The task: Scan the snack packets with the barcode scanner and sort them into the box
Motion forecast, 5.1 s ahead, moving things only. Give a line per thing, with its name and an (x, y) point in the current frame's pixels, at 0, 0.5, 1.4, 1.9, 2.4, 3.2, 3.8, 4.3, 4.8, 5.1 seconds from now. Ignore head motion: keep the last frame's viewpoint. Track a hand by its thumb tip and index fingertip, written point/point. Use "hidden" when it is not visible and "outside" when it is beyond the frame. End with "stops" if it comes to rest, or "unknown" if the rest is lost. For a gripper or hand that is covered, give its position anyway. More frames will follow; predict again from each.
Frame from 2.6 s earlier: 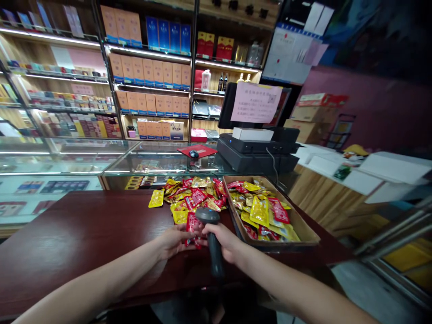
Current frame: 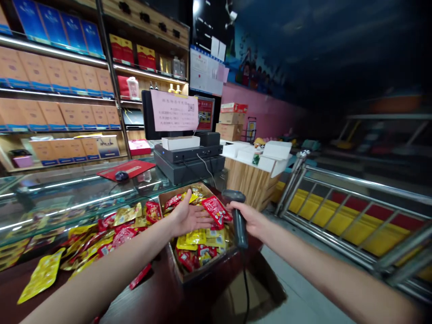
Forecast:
black barcode scanner: (238, 216) (233, 220) (114, 270) (115, 279) (112, 292) (109, 301) (117, 284) (146, 244) (193, 207) (197, 206)
yellow snack packet: (87, 288) (87, 288) (87, 288) (83, 279) (91, 254) (108, 238) (110, 241) (130, 242) (175, 204) (175, 213)
left hand: (191, 190)/(208, 208) (179, 194)/(195, 212) (45, 287)/(62, 288) (74, 282)/(78, 281) (87, 254)/(88, 251) (101, 240)/(100, 241) (100, 242)/(101, 243) (113, 233)/(121, 237) (150, 186)/(168, 198) (150, 189)/(165, 201)
right hand: (226, 208)/(228, 208) (220, 214)/(220, 212) (102, 272)/(102, 269) (100, 282)/(100, 278) (91, 298)/(94, 294) (87, 305)/(92, 302) (97, 287)/(101, 283) (137, 243)/(135, 237) (184, 201)/(183, 200) (189, 201)/(187, 199)

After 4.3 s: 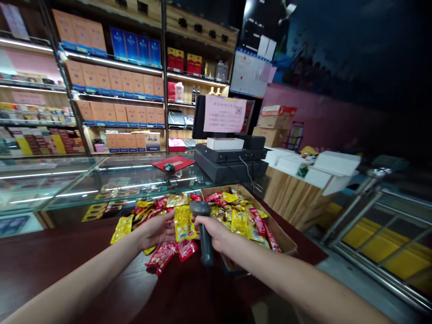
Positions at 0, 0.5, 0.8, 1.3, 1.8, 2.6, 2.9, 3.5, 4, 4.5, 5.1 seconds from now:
black barcode scanner: (203, 228) (244, 205) (247, 206) (208, 221) (184, 259) (187, 261) (191, 249) (175, 260) (189, 245) (225, 227) (277, 205)
yellow snack packet: (184, 223) (221, 201) (220, 209) stops
red snack packet: (162, 257) (162, 257) (162, 257) (162, 257) (162, 257) (169, 249) (168, 234) (166, 210) (171, 223) (198, 220) (251, 223)
left hand: (178, 212)/(181, 217) (205, 180)/(218, 193) (204, 182)/(215, 195) (158, 196)/(173, 207) (141, 231)/(153, 235) (164, 260)/(162, 251) (164, 235)/(164, 235) (164, 212)/(161, 211) (168, 221)/(166, 222) (186, 199)/(197, 214) (229, 180)/(236, 193)
right hand: (196, 225)/(194, 219) (235, 199)/(234, 198) (239, 200)/(237, 198) (199, 218)/(197, 213) (175, 253)/(175, 250) (177, 255)/(178, 249) (178, 247)/(179, 239) (161, 260)/(164, 267) (178, 244)/(178, 236) (217, 220)/(216, 216) (269, 200)/(265, 197)

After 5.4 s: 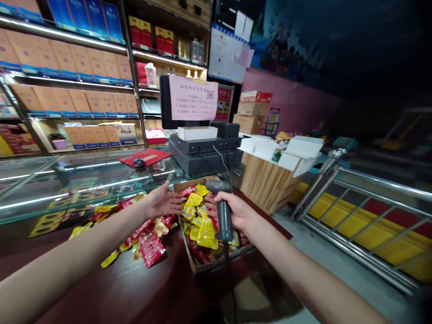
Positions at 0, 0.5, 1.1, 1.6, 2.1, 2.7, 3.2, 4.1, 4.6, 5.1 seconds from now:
black barcode scanner: (223, 207) (190, 223) (149, 244) (125, 244) (122, 250) (142, 235) (212, 220) (158, 233) (146, 228) (147, 227)
red snack packet: (151, 248) (151, 248) (142, 250) (123, 233) (122, 230) (128, 234) (190, 219) (221, 221) stops
left hand: (172, 181)/(182, 195) (111, 220)/(129, 232) (130, 250)/(128, 245) (108, 230)/(107, 226) (110, 231)/(108, 226) (98, 219)/(114, 232) (163, 194)/(180, 213) (90, 212)/(118, 223) (99, 206)/(119, 215) (128, 226)/(126, 226)

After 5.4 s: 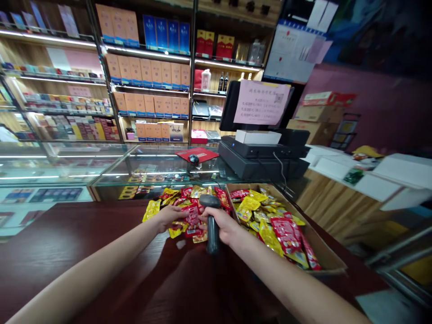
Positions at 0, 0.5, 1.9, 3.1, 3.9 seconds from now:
black barcode scanner: (211, 220) (203, 248) (227, 220) (209, 225) (199, 228)
red snack packet: (193, 219) (184, 196) (202, 210) (272, 214) (272, 214)
left hand: (191, 214)/(188, 215) (182, 194)/(178, 193) (191, 188)/(199, 201) (170, 204)/(176, 209) (184, 228)/(183, 228)
right hand: (204, 215)/(203, 211) (189, 247)/(191, 245) (218, 214)/(220, 213) (200, 220)/(204, 219) (191, 227)/(189, 221)

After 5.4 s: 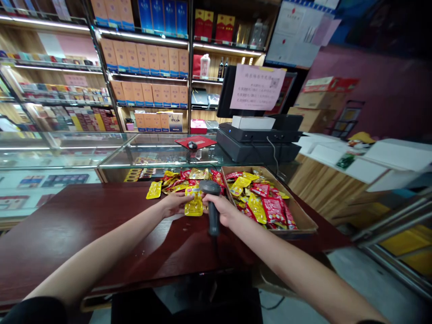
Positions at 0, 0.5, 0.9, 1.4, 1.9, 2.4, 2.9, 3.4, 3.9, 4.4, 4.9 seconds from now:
black barcode scanner: (212, 203) (247, 188) (276, 181) (225, 200) (214, 204) (205, 208) (208, 199) (208, 200) (203, 199) (202, 198) (227, 198)
yellow snack packet: (194, 202) (224, 188) (239, 192) stops
gold foil snack packet: (197, 207) (197, 207) (197, 207) (197, 207) (197, 207) (191, 208) (192, 202) (190, 191) (188, 186) (188, 183) (205, 200)
left hand: (195, 196)/(195, 196) (210, 162)/(223, 181) (228, 154)/(235, 174) (178, 173)/(193, 184) (172, 191)/(186, 197) (187, 200)/(187, 198) (195, 193)/(191, 188) (190, 177)/(186, 178) (189, 172)/(186, 172) (188, 170)/(185, 172) (196, 175)/(206, 187)
right hand: (202, 200)/(202, 197) (238, 183)/(237, 181) (267, 176)/(265, 173) (217, 197)/(216, 193) (205, 199)/(206, 198) (197, 206)/(197, 202) (203, 195)/(202, 194) (197, 197)/(199, 202) (193, 197)/(195, 202) (192, 195)/(194, 199) (219, 195)/(216, 191)

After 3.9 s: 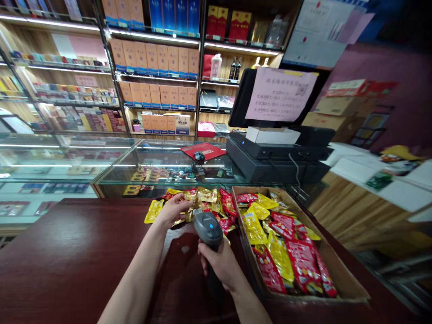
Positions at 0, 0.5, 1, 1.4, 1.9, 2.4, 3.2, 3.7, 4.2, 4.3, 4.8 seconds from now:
black barcode scanner: (211, 247) (209, 246) (243, 255) (323, 290) (373, 277) (240, 262) (216, 253) (204, 248) (203, 246) (203, 245) (203, 242)
gold foil snack packet: (191, 211) (191, 208) (211, 237) (257, 258) (300, 246) stops
gold foil snack packet: (218, 232) (218, 232) (218, 232) (218, 232) (218, 232) (218, 232) (196, 233) (189, 218) (188, 212) stops
left hand: (194, 202)/(190, 199) (193, 200)/(188, 199) (202, 214)/(214, 230) (252, 215)/(273, 248) (261, 194)/(270, 214) (198, 216)/(211, 231) (199, 236)/(199, 231) (194, 226)/(193, 217) (193, 221)/(193, 212) stops
right hand: (197, 244)/(200, 249) (196, 242)/(198, 245) (233, 249)/(227, 238) (302, 274)/(289, 257) (349, 258)/(339, 244) (229, 256)/(229, 241) (205, 251)/(204, 240) (191, 246)/(193, 247) (190, 243)/(191, 245) stops

